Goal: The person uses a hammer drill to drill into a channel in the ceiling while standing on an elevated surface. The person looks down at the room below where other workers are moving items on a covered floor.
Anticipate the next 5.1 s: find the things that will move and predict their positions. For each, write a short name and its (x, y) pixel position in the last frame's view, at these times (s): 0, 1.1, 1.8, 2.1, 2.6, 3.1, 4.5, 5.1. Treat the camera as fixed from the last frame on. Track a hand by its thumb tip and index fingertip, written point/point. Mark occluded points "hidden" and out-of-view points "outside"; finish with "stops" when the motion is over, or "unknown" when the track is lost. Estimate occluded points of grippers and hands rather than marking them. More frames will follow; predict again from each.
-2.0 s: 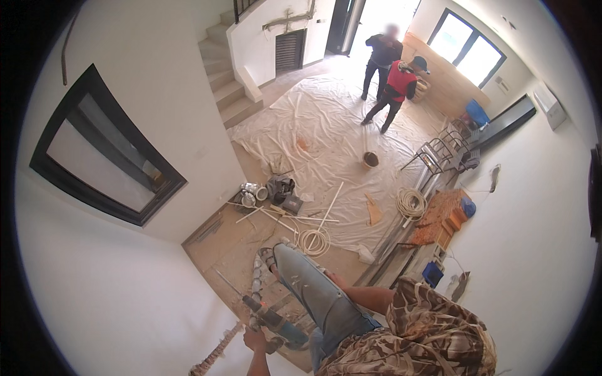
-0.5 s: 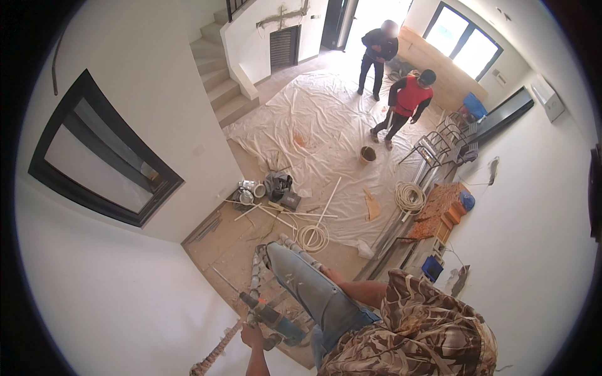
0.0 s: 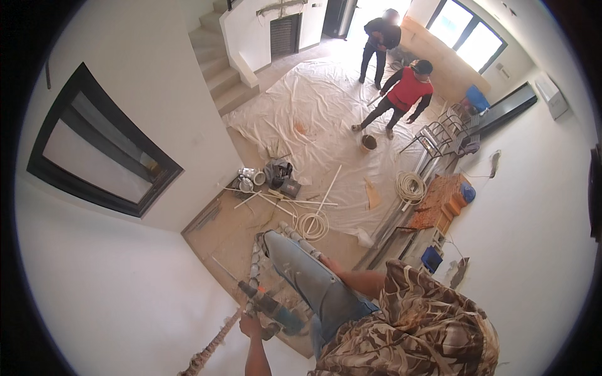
left hand: (253, 312)/(246, 314) (277, 307)/(265, 313) (275, 308)/(264, 315) (276, 310)/(265, 316) (276, 310)/(264, 317) (278, 309)/(268, 316) (282, 307)/(268, 315) (277, 306)/(267, 312)

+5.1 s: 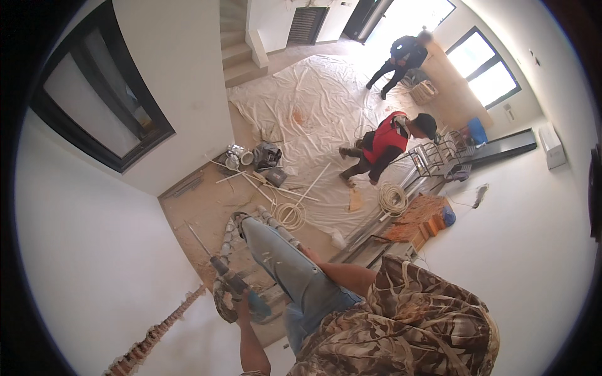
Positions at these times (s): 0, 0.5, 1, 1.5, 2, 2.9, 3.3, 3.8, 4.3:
teal corded hammer drill: (237, 286) (239, 282) (243, 310) (214, 346) (221, 357) outside outside outside outside
left hand: (246, 289)/(234, 293) (249, 284)/(229, 284) (249, 313)/(239, 307) (226, 355)/(213, 344) (228, 371)/(215, 359) outside unknown
right hand: (294, 258)/(296, 248) (294, 252)/(297, 246) (292, 253)/(292, 251) (251, 261)/(254, 244) (243, 373)/(214, 347) outside (220, 321)/(228, 313) (185, 337)/(186, 334) outside

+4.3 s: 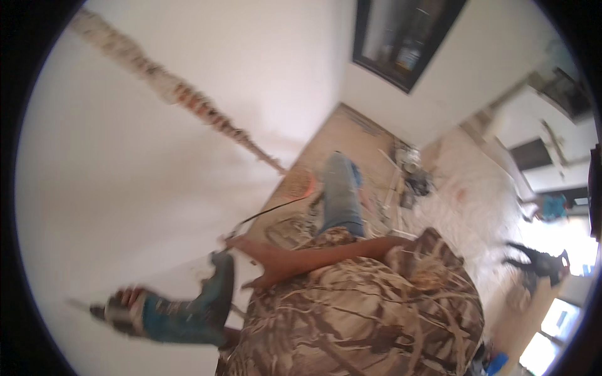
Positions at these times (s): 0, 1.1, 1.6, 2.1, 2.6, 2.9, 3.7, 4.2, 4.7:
teal corded hammer drill: (169, 318) (262, 118) (251, 100) (238, 101) (245, 79) (259, 112) (249, 117) (235, 110) (247, 94)
left hand: (116, 317)/(109, 282) (207, 122)/(233, 99) (203, 97)/(230, 83) (191, 98)/(217, 83) (195, 86)/(212, 67) (207, 109)/(229, 92) (203, 113)/(222, 100) (193, 113)/(218, 91) (194, 91)/(216, 77)
right hand: (254, 292)/(223, 241) (314, 157)/(301, 103) (286, 140)/(286, 93) (270, 142)/(270, 93) (273, 100)/(272, 66) (294, 146)/(288, 106) (281, 150)/(280, 112) (267, 141)/(261, 97) (280, 130)/(277, 84)

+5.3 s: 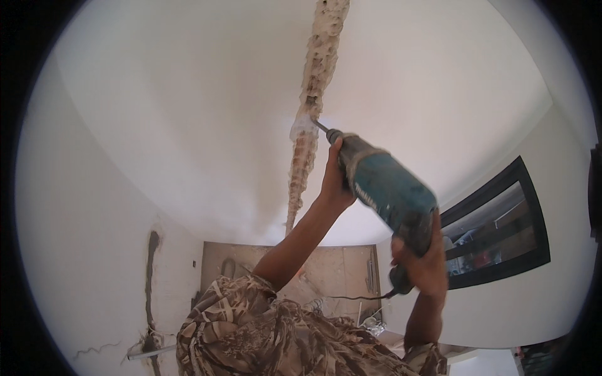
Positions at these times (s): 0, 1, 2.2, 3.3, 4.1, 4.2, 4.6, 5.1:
teal corded hammer drill: (386, 188) (327, 253) (329, 255) (379, 164) (318, 235) (316, 233) (343, 215) (367, 238)
left hand: (338, 138)/(361, 141) (306, 196)/(326, 202) (309, 195)/(328, 201) (330, 132)/(359, 130) (296, 182)/(319, 190) (297, 182)/(319, 188) (309, 162)/(332, 167) (336, 180)/(353, 187)
right hand: (392, 240)/(420, 201) (322, 309)/(353, 275) (318, 306)/(351, 276) (387, 208)/(407, 168) (312, 287)/(342, 255) (309, 284)/(339, 252) (343, 266)/(377, 226) (362, 290)/(388, 261)

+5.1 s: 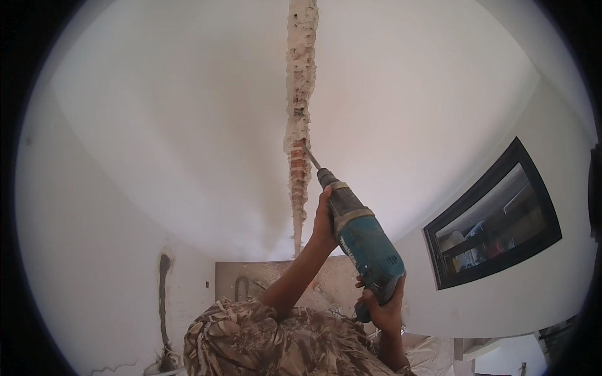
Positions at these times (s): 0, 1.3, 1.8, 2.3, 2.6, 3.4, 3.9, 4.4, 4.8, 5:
teal corded hammer drill: (364, 240) (373, 165) (356, 240) (322, 235) (316, 227) (369, 231) (377, 211) (381, 124) (358, 224) (343, 249)
left hand: (327, 186)/(346, 191) (322, 145)/(349, 136) (322, 187)/(346, 192) (300, 174)/(326, 182) (297, 169)/(322, 178) (330, 175)/(352, 180) (331, 157)/(354, 163) (318, 118)/(350, 107) (312, 179)/(338, 178) (311, 198)/(334, 203)
right hand: (364, 291)/(388, 260) (389, 199)/(404, 163) (355, 291)/(383, 259) (306, 291)/(349, 255) (299, 283)/(341, 246) (370, 279)/(397, 248) (381, 264)/(408, 236) (406, 155)/(409, 113) (367, 270)/(393, 226) (346, 302)/(374, 264)

